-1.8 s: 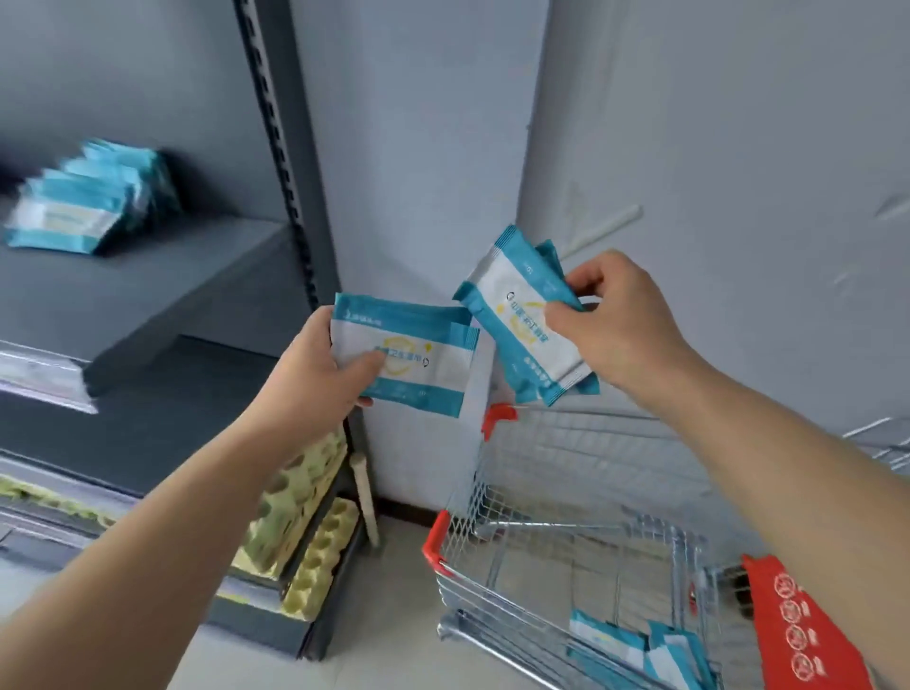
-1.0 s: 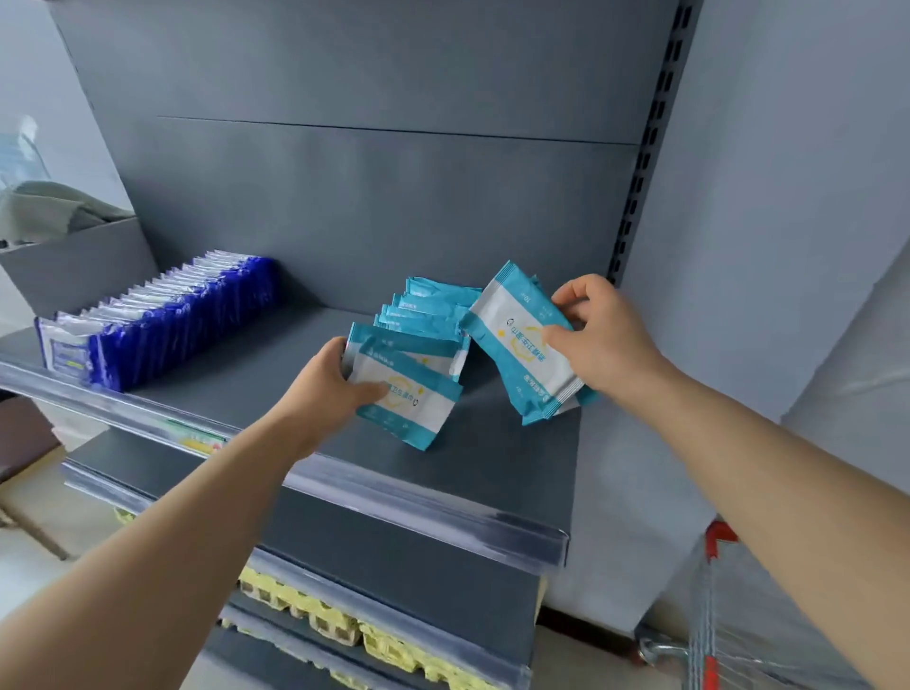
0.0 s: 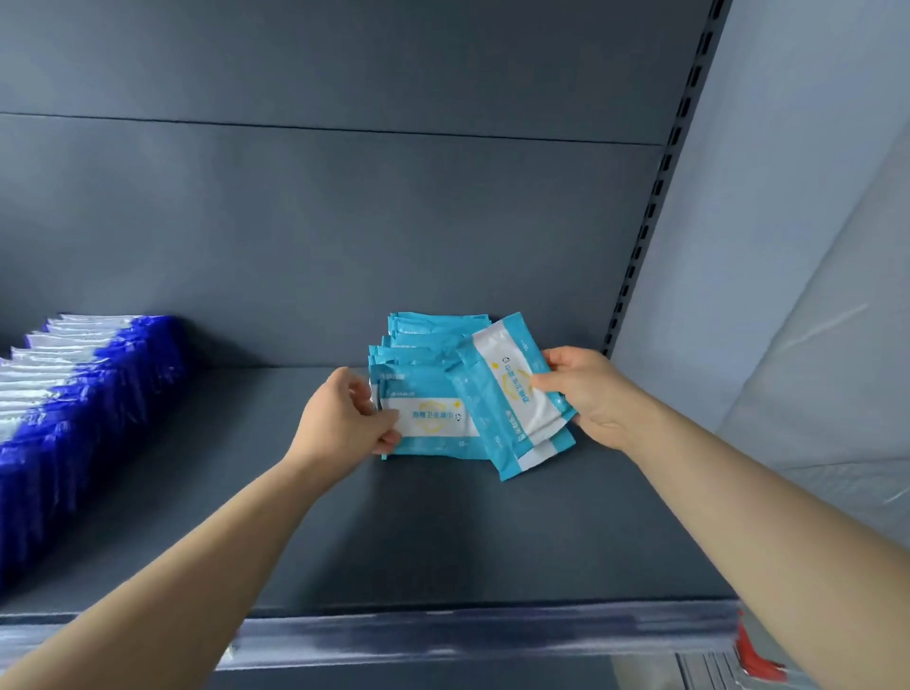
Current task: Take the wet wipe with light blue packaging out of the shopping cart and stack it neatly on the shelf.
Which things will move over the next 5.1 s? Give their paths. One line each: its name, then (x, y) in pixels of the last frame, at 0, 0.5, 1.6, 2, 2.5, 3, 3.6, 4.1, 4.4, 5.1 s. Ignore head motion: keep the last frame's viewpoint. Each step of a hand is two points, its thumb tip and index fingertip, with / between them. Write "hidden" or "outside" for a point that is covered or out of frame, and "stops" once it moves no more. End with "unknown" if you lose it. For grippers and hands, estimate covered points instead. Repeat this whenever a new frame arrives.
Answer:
light blue wet wipe pack: (431, 417) (406, 414) hidden hidden hidden hidden hidden hidden hidden hidden
light blue wet wipe pack: (515, 378) (489, 381) (515, 376) (461, 407) (431, 440) (450, 461) stops
light blue wet wipe pack: (505, 415) (438, 395) (433, 425) (387, 420) (433, 403) (433, 403) hidden hidden hidden hidden
left hand: (389, 418)/(366, 405) (435, 435)/(424, 436) (387, 415)/(376, 409) (409, 423)/(400, 410) (427, 455)/(389, 373) (437, 433)/(419, 362) outside/(908, 514) outside outside/(897, 609) (863, 685)/(844, 682)
right hand: (529, 386)/(522, 368) (500, 397)/(487, 379) (527, 392)/(537, 356) (473, 418)/(493, 415) (420, 454)/(466, 409) (502, 448)/(533, 397) outside outside outside outside

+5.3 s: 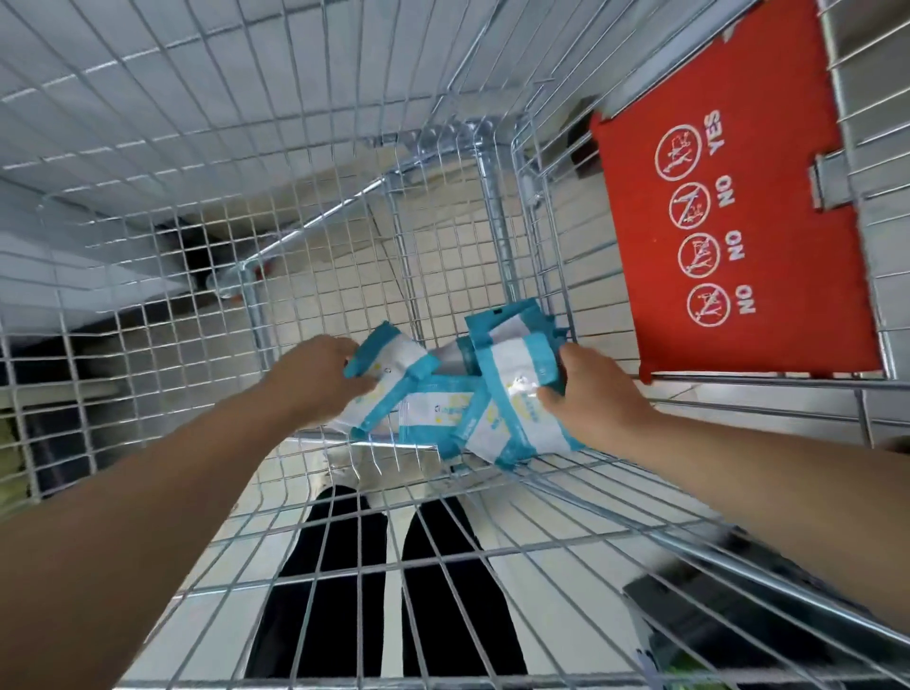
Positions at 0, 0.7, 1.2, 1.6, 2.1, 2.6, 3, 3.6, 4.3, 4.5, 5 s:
light blue wet wipe pack: (381, 378) (416, 397) (22, 255) hidden hidden hidden hidden hidden hidden hidden hidden
light blue wet wipe pack: (438, 413) (453, 418) (47, 253) hidden hidden hidden hidden hidden hidden hidden hidden
light blue wet wipe pack: (528, 394) (556, 348) (472, 165) hidden hidden hidden hidden hidden hidden hidden hidden
light blue wet wipe pack: (488, 427) (513, 381) (383, 248) hidden hidden hidden hidden hidden hidden hidden hidden
left hand: (382, 372)/(370, 363) (412, 402)/(407, 393) (62, 267)/(4, 222) unknown
right hand: (539, 379)/(547, 374) (580, 328)/(579, 310) (550, 111)/outside unknown

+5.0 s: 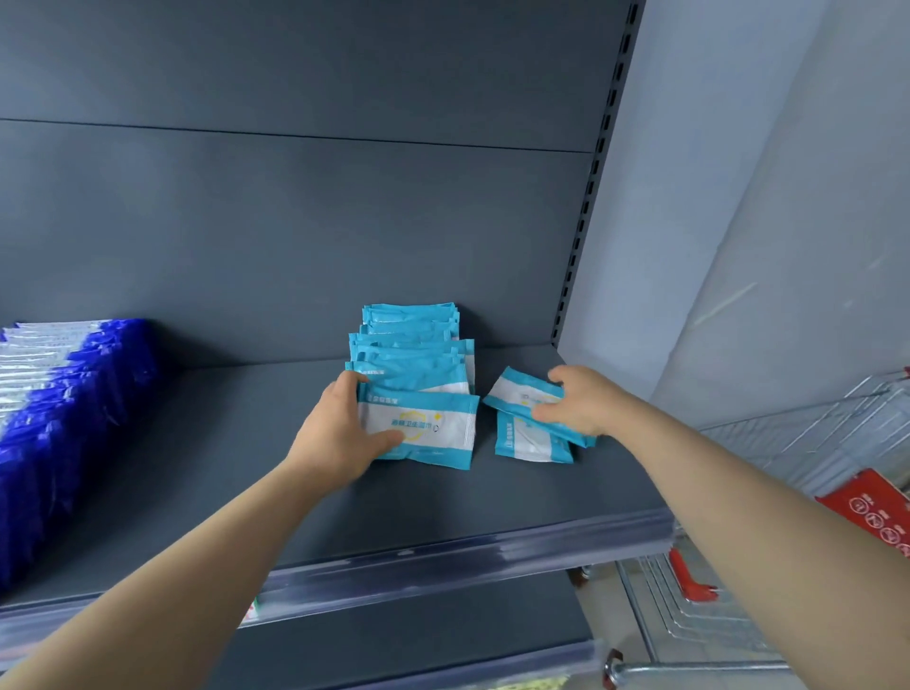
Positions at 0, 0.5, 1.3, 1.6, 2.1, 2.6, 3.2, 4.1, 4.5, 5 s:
light blue wet wipe pack: (418, 425) (406, 406) hidden hidden hidden hidden hidden hidden hidden hidden
light blue wet wipe pack: (537, 405) (494, 383) (417, 414) (415, 416) (387, 432) (410, 406) hidden hidden hidden hidden
light blue wet wipe pack: (532, 440) (532, 440) (524, 426) (516, 430) (449, 424) (417, 449) (393, 494) stops
light blue wet wipe pack: (809, 613) (809, 613) (809, 613) (809, 613) (809, 613) (809, 613) (809, 613) (809, 613) (812, 611) (778, 603)
light blue wet wipe pack: (861, 583) (861, 583) (861, 583) (861, 583) (861, 583) (861, 583) (861, 583) (861, 583) (840, 599) (834, 591)
left hand: (402, 431)/(376, 389) (394, 414)/(374, 381) (392, 427)/(360, 375) (392, 426)/(352, 377) (389, 418)/(381, 386) (397, 455)/(367, 378) (706, 423)/(691, 402) (802, 522)/(790, 520) (787, 585)/(775, 577) (753, 584)/(747, 582)
right hand: (535, 416)/(552, 387) (501, 390)/(505, 378) (549, 442)/(556, 407) (515, 438)/(540, 389) (456, 442)/(470, 416) (430, 472)/(458, 436) (751, 428)/(744, 402) (878, 552)/(877, 552) (831, 591)/(830, 576) (830, 592)/(823, 580)

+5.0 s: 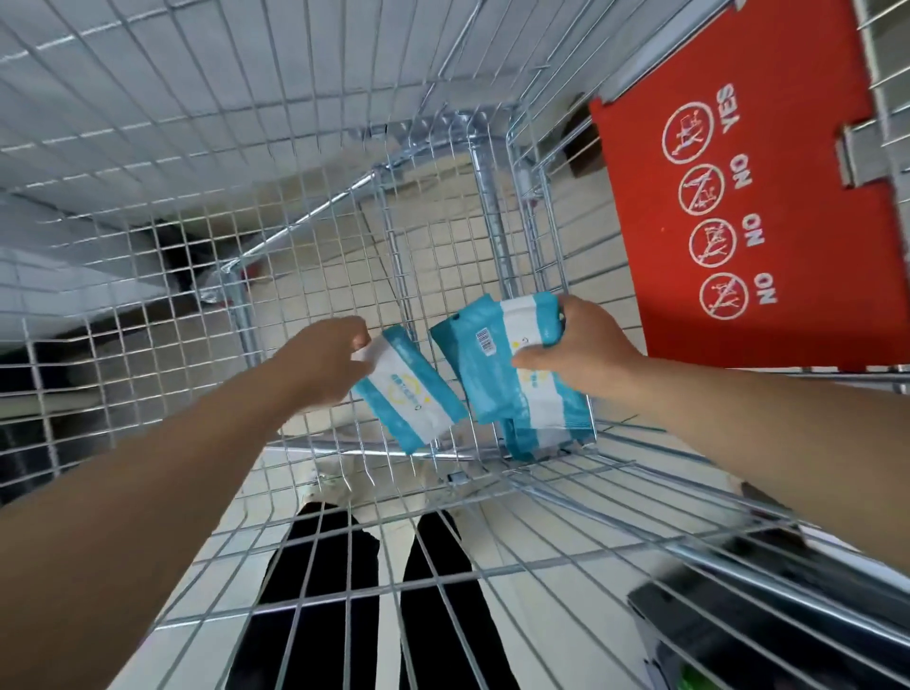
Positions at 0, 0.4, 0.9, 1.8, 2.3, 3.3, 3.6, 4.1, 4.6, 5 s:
light blue wet wipe pack: (407, 390) (396, 374) (539, 388) (292, 327) hidden hidden hidden hidden hidden hidden
light blue wet wipe pack: (532, 349) (509, 336) (570, 263) (494, 169) hidden hidden hidden hidden hidden hidden
light blue wet wipe pack: (479, 357) (471, 331) (524, 247) (419, 141) hidden hidden hidden hidden hidden hidden
left hand: (370, 357)/(365, 349) (368, 351)/(367, 349) (519, 374)/(509, 339) (270, 329)/(249, 265) unknown
right hand: (517, 359)/(522, 326) (493, 330)/(494, 316) (572, 245)/(560, 217) (509, 126)/(499, 77) unknown

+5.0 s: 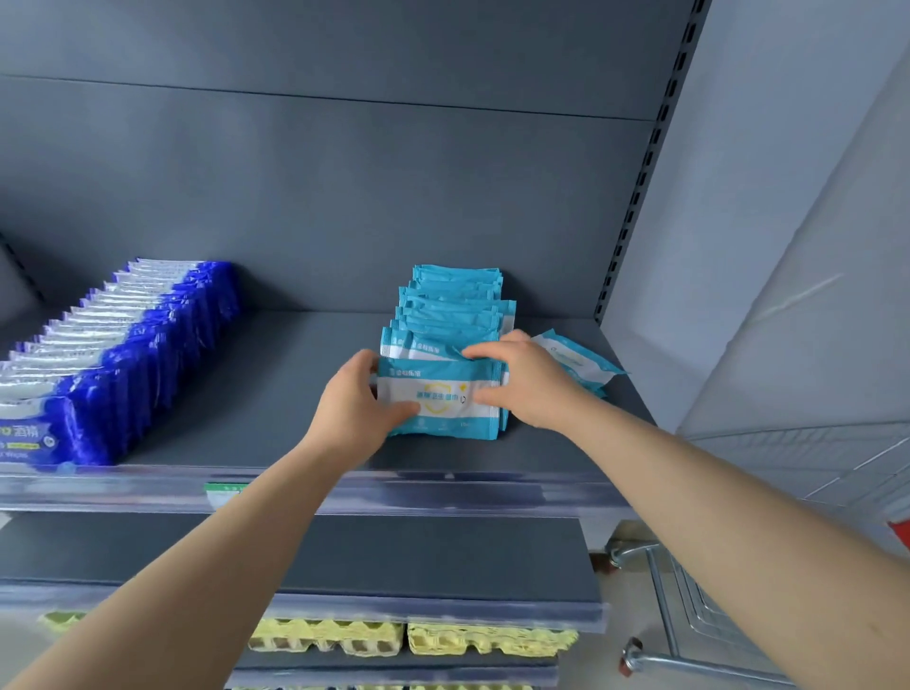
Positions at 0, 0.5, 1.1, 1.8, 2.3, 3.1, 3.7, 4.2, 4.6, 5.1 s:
light blue wet wipe pack: (576, 360) (553, 359) (590, 346) (522, 360) (526, 375) (521, 375) (458, 428) (446, 426) stops
light blue wet wipe pack: (555, 388) (546, 387) (553, 370) (445, 373) (421, 431) (427, 390) (442, 378) (442, 378) hidden hidden
left hand: (418, 400)/(391, 370) (428, 409)/(415, 328) (428, 413)/(407, 367) (423, 396)/(433, 374) (373, 413)/(399, 418) (417, 384)/(379, 379) (415, 416)/(385, 401) (420, 435)/(367, 342) (428, 445)/(419, 356) (422, 418)/(416, 345)
right hand: (473, 391)/(465, 345) (559, 367)/(574, 361) (572, 374)/(584, 347) (502, 372)/(498, 354) (518, 379)/(503, 375) (534, 384)/(524, 369) (488, 421)/(517, 378) (458, 421)/(481, 336) (447, 429)/(454, 352) (458, 406)/(484, 337)

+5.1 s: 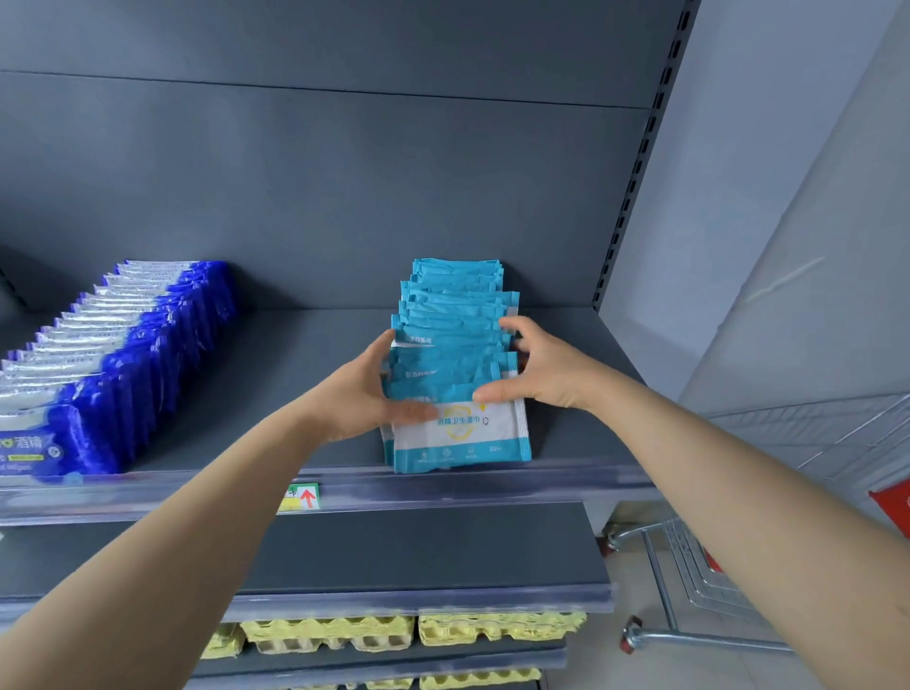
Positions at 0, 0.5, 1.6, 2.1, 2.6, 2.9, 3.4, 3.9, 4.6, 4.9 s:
light blue wet wipe pack: hidden hidden (872, 618) (872, 618) (872, 618) (877, 622) (802, 571) (782, 560) (775, 478) (792, 449)
light blue wet wipe pack: hidden hidden hidden hidden (890, 595) (890, 595) (889, 609) (887, 620) (873, 491) (897, 449)
left hand: (437, 411)/(425, 339) (420, 303)/(423, 309) (807, 403)/(776, 393) (906, 482)/(881, 478) (862, 524)/(852, 521) (861, 578)/(844, 568) (800, 555)/(794, 550) (782, 544)/(776, 539) (777, 475)/(772, 463) (790, 446)/(787, 437)
right hand: (472, 398)/(491, 328) (496, 312)/(490, 309) (848, 421)/(832, 405) outside outside (903, 581)/(903, 582) (878, 599)/(862, 586) (885, 625)/(853, 591) (865, 491)/(848, 481) (871, 442)/(860, 422)

